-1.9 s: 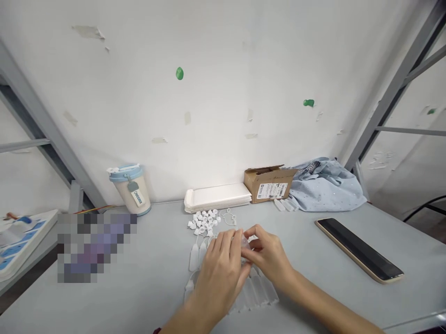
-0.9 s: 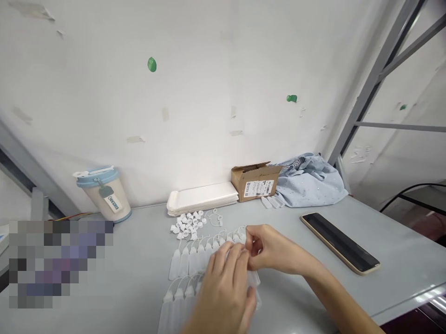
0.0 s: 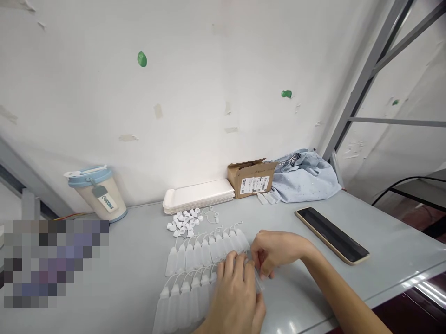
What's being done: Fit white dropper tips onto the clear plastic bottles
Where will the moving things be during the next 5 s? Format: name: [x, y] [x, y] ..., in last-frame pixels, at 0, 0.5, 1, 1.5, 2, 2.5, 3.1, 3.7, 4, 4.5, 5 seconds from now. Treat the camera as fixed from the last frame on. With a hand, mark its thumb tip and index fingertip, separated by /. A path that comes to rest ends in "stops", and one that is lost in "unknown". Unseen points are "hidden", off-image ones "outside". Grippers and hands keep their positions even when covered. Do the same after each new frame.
clear plastic bottle: [262, 199] [262, 199] [263, 199] [260, 196] [260, 205] [217, 241] [212, 249] [214, 244] [219, 238] [263, 271] [264, 274]
clear tethered cap with ring: hidden hidden hidden [213, 213] [187, 229] [203, 233] [205, 234] [211, 224] [214, 217] [227, 228] [239, 239]
left hand: [254, 291]/[255, 267] [260, 299]/[249, 260] [207, 221]/[210, 224] [213, 217]/[217, 221] [186, 230]/[188, 233] [193, 238]/[194, 241] [198, 246]/[205, 248] [201, 252]/[212, 243] [218, 251]/[220, 228] [269, 281]/[264, 261] [267, 285]/[262, 273]
right hand: [263, 279]/[264, 278] [261, 262]/[264, 261] [263, 202]/[258, 195] [258, 205]/[255, 200] [261, 208]/[254, 205] [222, 243]/[223, 235] [216, 256]/[209, 239] [216, 249]/[214, 238] [218, 240]/[219, 234] [259, 256]/[264, 266] [265, 264]/[266, 271]

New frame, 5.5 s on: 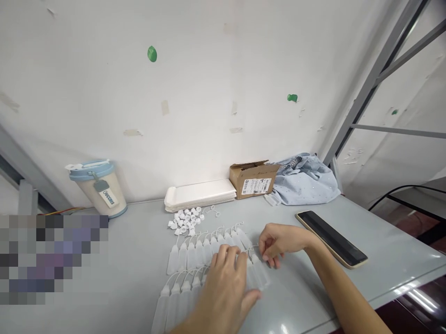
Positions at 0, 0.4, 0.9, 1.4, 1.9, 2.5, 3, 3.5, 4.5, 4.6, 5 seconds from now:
clear plastic bottle: [270, 199] [270, 199] [271, 199] [271, 198] [264, 200] [217, 243] [220, 243] [224, 243] [234, 259] [232, 257] [229, 253]
clear tethered cap with ring: hidden hidden hidden [217, 213] [188, 232] [204, 234] [207, 232] [210, 233] [211, 239] stops
left hand: [256, 293]/[251, 265] [218, 236]/[216, 232] [204, 216]/[207, 219] [218, 213]/[217, 216] [188, 231]/[189, 234] [202, 241]/[207, 242] [205, 250]/[218, 236] [209, 255]/[222, 237] unknown
right hand: [266, 257]/[268, 260] [258, 241]/[252, 246] [264, 209]/[256, 207] [274, 204]/[268, 197] [268, 207]/[262, 205] [219, 250]/[221, 245] [221, 250]/[218, 238] [222, 252]/[216, 232] [226, 267]/[220, 245] [225, 265]/[218, 246] [223, 261]/[217, 243]

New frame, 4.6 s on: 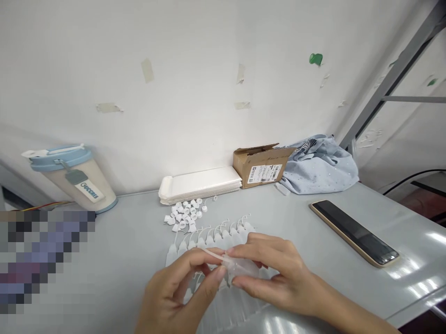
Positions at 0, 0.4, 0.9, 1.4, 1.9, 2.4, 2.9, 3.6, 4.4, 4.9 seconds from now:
clear plastic bottle: [245, 268] [239, 260] [237, 244] [261, 215] [268, 222] [265, 233] stops
clear plastic bottle: [282, 188] [282, 188] [282, 188] [282, 188] [282, 188] [282, 188] [282, 188] [278, 187] [213, 236] [215, 245]
clear tethered cap with ring: [215, 243] [216, 246] [227, 215] [254, 197] [252, 205] [251, 211] [250, 216] stops
clear tethered cap with ring: [215, 199] [215, 199] [215, 199] [215, 199] [215, 199] [215, 199] [216, 198] [216, 197] [187, 227] [196, 235]
right hand: [236, 281]/[226, 255] [232, 270]/[223, 246] [235, 249]/[229, 237] [264, 206]/[250, 208] [265, 218]/[266, 227] [263, 227]/[263, 231] [271, 202]/[267, 203] [279, 195]/[272, 185] [216, 240]/[203, 236] [218, 251]/[207, 234]

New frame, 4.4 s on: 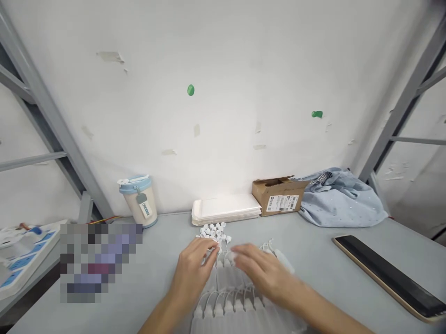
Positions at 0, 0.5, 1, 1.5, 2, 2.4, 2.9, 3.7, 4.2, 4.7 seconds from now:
clear plastic bottle: [240, 257] [243, 262] [243, 260] [244, 253] [250, 256] [257, 234] [262, 232] [244, 267] [245, 271] [245, 262]
clear tethered cap with ring: [218, 247] [228, 251] [226, 250] [230, 249] [238, 241] [248, 218] [247, 222] [231, 262] [231, 265] [230, 260]
white dropper tip: [229, 239] [229, 239] [229, 239] [229, 239] [229, 239] [231, 242] [241, 235] [234, 264] [237, 270] [235, 263]
left hand: [215, 247]/[220, 249] [224, 264]/[234, 261] [229, 268]/[240, 260] [230, 269]/[238, 254] [226, 274]/[250, 252] [222, 242]/[228, 243] [239, 240]/[241, 240] [236, 268]/[240, 279] [237, 271]/[235, 294] [236, 267]/[238, 285]
right hand: [242, 261]/[232, 255] [245, 270]/[237, 252] [247, 268]/[236, 249] [246, 261]/[240, 241] [244, 255]/[239, 246] [255, 232]/[254, 230] [255, 233]/[250, 228] [246, 272]/[235, 263] [246, 273]/[237, 266] [243, 265]/[238, 257]

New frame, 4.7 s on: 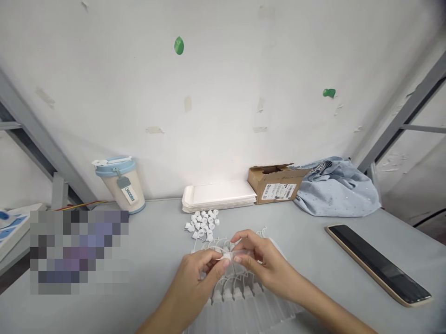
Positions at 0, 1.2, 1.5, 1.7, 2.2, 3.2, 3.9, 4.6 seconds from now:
clear plastic bottle: [238, 253] [239, 260] [238, 263] [237, 259] [236, 261] [257, 209] [256, 213] [256, 213]
clear tethered cap with ring: [221, 250] [218, 258] [212, 260] [212, 253] [219, 255] [245, 207] [241, 213] [241, 213]
white dropper tip: [226, 256] [227, 265] [227, 267] [226, 263] [227, 261] [250, 208] [249, 213] [249, 213]
left hand: [228, 258]/[228, 275] [230, 264]/[226, 294] [224, 271]/[227, 282] [226, 266]/[226, 280] [228, 258]/[223, 289] [208, 233]/[211, 236] [211, 235]/[214, 235] [213, 235]/[214, 235]
right hand: [236, 256]/[230, 247] [238, 267]/[231, 261] [234, 258]/[235, 272] [234, 254]/[234, 270] [238, 271]/[233, 267] [260, 211]/[252, 206] [270, 219]/[265, 223] [277, 249]/[290, 256]

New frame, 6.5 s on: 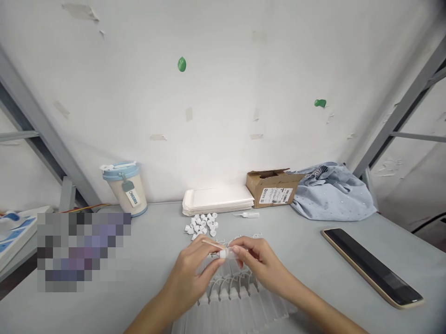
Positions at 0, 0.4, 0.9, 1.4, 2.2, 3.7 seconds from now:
clear plastic bottle: [236, 253] [236, 256] [236, 255] [235, 254] [247, 223] [253, 221]
clear tethered cap with ring: [213, 244] [217, 248] [211, 251] [221, 249] [231, 223] [238, 218]
white dropper tip: [224, 253] [225, 257] [225, 256] [225, 259] [238, 223] [245, 221]
left hand: [222, 257]/[226, 256] [224, 254]/[225, 271] [225, 260]/[226, 277] [227, 252]/[228, 279] [202, 240]/[209, 240] [208, 237]/[209, 235]
right hand: [233, 246]/[227, 255] [234, 244]/[230, 254] [234, 243]/[235, 253] [233, 250]/[229, 251] [245, 222]/[243, 230] [253, 232]/[259, 234]

